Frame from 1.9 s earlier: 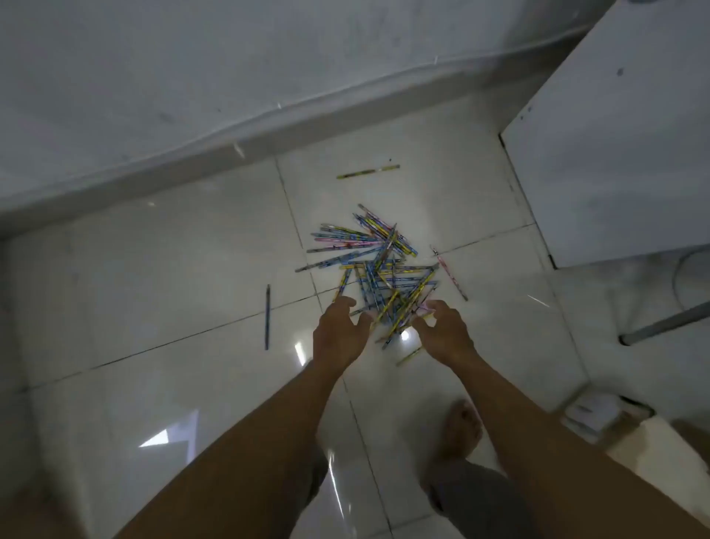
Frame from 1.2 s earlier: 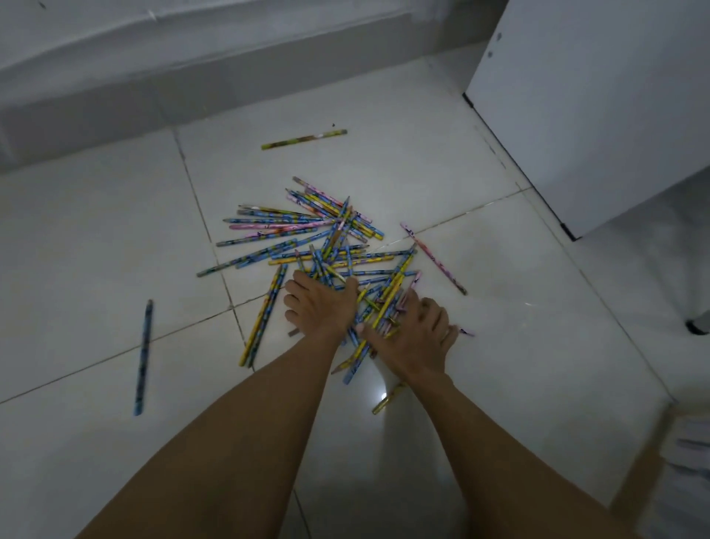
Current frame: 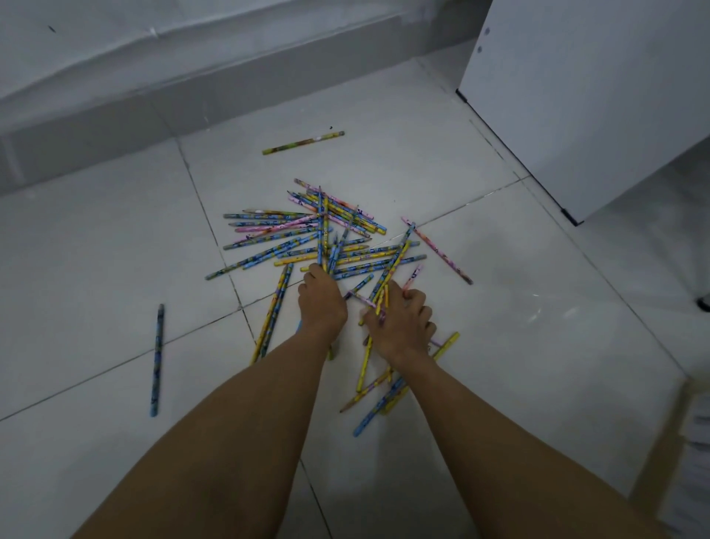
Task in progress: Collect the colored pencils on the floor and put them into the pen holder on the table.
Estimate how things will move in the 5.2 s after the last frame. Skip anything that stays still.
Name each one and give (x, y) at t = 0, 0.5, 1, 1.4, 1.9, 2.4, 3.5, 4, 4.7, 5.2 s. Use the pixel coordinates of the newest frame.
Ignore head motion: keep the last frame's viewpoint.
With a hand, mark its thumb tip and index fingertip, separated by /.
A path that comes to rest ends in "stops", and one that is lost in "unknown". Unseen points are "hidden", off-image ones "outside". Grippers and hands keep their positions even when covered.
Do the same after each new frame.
bunch of colored pencils: (355, 291) (360, 292) (359, 285) (364, 275) (361, 270) (349, 266) (361, 233) (358, 126) hidden hidden
left hand: (332, 291)/(315, 272) (328, 280)/(318, 285) (327, 277)/(320, 267) (332, 284)/(317, 264) (332, 290)/(322, 270) (316, 280)/(313, 284) (360, 237)/(356, 230) (348, 74)/(363, 96) unknown
right hand: (365, 308)/(393, 282) (390, 307)/(405, 291) (382, 281)/(432, 282) (373, 269)/(416, 274) (375, 269)/(402, 266) (381, 285)/(397, 276) (361, 192)/(347, 216) (349, 65)/(338, 94) unknown

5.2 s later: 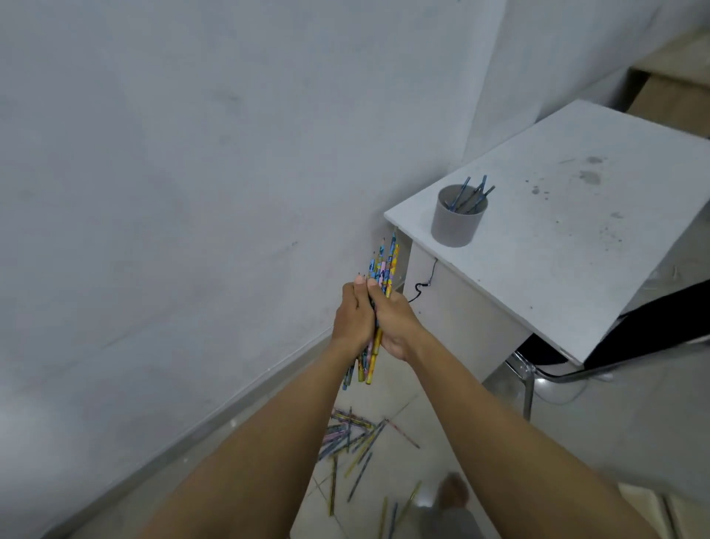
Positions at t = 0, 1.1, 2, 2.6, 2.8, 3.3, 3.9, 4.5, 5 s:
bunch of colored pencils: (373, 309) (467, 164) (458, 189) (460, 193) (460, 193) (460, 193) hidden hidden hidden
left hand: (363, 276)/(374, 294) (459, 185)/(460, 176) (445, 191)/(443, 186) (381, 282)/(381, 277) (352, 350)/(353, 344) (347, 426)/(347, 422) (366, 500)/(364, 497) (373, 508)/(372, 502) (308, 502)/(300, 496)
right hand: (369, 280)/(353, 288) (472, 135)/(470, 141) (460, 166)/(454, 164) (398, 275)/(390, 273) (370, 341)/(365, 338) (376, 418)/(375, 414) (385, 499)/(402, 492) (379, 507)/(395, 493) (372, 481)/(379, 480)

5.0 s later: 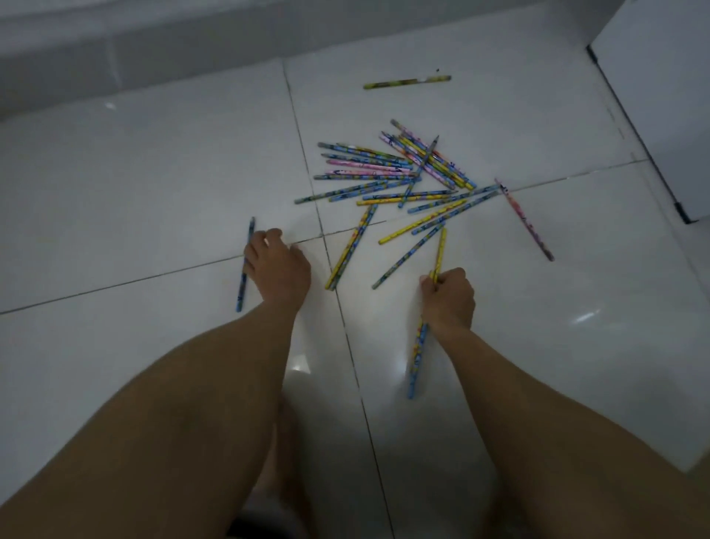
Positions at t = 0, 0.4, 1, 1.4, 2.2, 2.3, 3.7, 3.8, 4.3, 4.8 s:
bunch of blue and yellow pencils: (410, 226) (410, 226) (402, 241) (400, 246) (402, 252) (401, 248) (413, 232) (413, 231) (430, 229) (432, 220)
blue pencil: (246, 264) (271, 263) hidden hidden hidden hidden hidden hidden hidden hidden
left hand: (292, 249)/(279, 235) (282, 266)/(280, 253) (400, 261)/(358, 234) (401, 254)/(370, 219) (376, 257)/(374, 244) (371, 257)/(373, 245) (385, 245)/(376, 237) (383, 244)/(379, 233) (411, 228)/(402, 207) (411, 216)/(404, 203)
right hand: (428, 274)/(442, 280) (429, 276)/(438, 283) (447, 265)/(455, 272) (379, 291)/(434, 270) (436, 277)/(455, 275) (442, 277)/(457, 274) (470, 210)/(500, 221) (458, 217)/(500, 221) (457, 224)/(488, 227) (457, 223)/(474, 228)

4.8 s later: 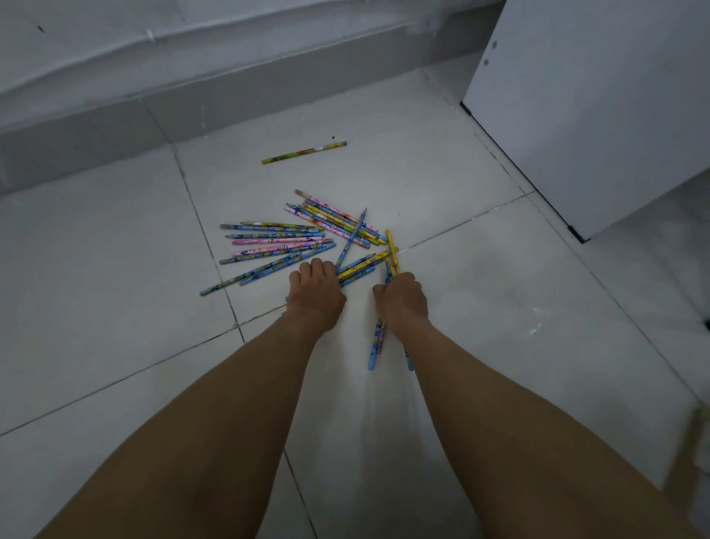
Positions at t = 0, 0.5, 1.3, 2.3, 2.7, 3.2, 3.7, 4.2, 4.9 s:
bunch of blue and yellow pencils: (361, 278) (360, 281) (354, 258) (353, 250) (361, 240) (340, 258) (307, 266) (327, 147) hidden
left hand: (332, 285)/(323, 272) (327, 287)/(324, 281) (337, 285)/(324, 272) (333, 291)/(327, 267) (316, 289)/(303, 287) (284, 239)/(281, 263) (259, 191)/(277, 222) (251, 4)/(312, 98) unknown
right hand: (380, 283)/(399, 284) (387, 283)/(401, 284) (364, 222)/(353, 252) (346, 220)/(349, 234) (377, 198)/(373, 210) (331, 209)/(335, 220) (289, 230)/(275, 240) (299, 96)/(293, 121) unknown

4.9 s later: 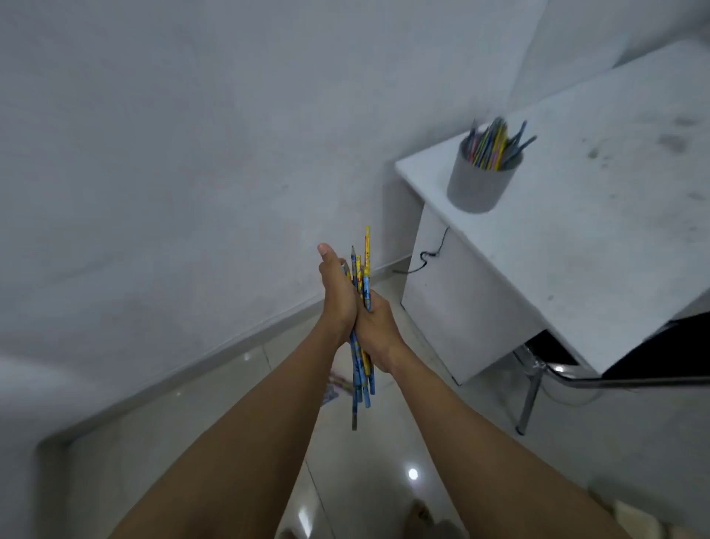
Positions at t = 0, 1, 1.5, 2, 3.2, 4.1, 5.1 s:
bunch of blue and yellow pencils: (361, 322) (497, 70) (532, 37) (511, 99) (499, 114) hidden hidden
left hand: (323, 245)/(345, 262) outside/(527, 39) outside/(552, 30) (511, 65)/(517, 86) (361, 196)/(363, 203) (313, 348)/(313, 351) (321, 375)/(314, 366)
right hand: (347, 287)/(333, 292) (481, 72)/(476, 62) (509, 56)/(501, 46) (494, 106)/(501, 87) (374, 207)/(369, 207) (329, 350)/(330, 333) (322, 353)/(316, 342)

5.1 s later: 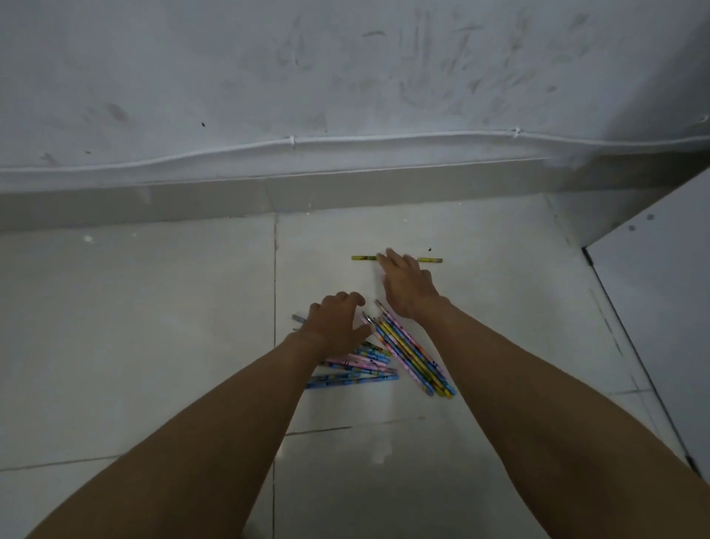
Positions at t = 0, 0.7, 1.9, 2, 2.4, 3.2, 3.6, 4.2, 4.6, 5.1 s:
bunch of pink, blue and yellow pencils: (375, 356) (376, 361) (369, 345) (366, 342) (362, 346) (351, 370) (357, 346) (411, 257) (481, 133) hidden
yellow patterned pencil: (397, 259) (406, 310) hidden hidden hidden hidden hidden hidden hidden hidden
left hand: (373, 323)/(362, 299) (355, 391)/(360, 342) (343, 352)/(340, 339) (346, 349)/(336, 336) (347, 343)/(331, 344) (349, 347)/(333, 352) (357, 338)/(339, 347) (396, 183)/(400, 223) (460, 61)/(466, 120) unknown
right hand: (387, 280)/(382, 254) (409, 312)/(406, 302) (385, 355)/(400, 334) (387, 355)/(399, 334) (398, 355)/(406, 343) (387, 382)/(385, 370) (382, 347)/(388, 345) (420, 203)/(418, 212) (480, 94)/(459, 123) unknown

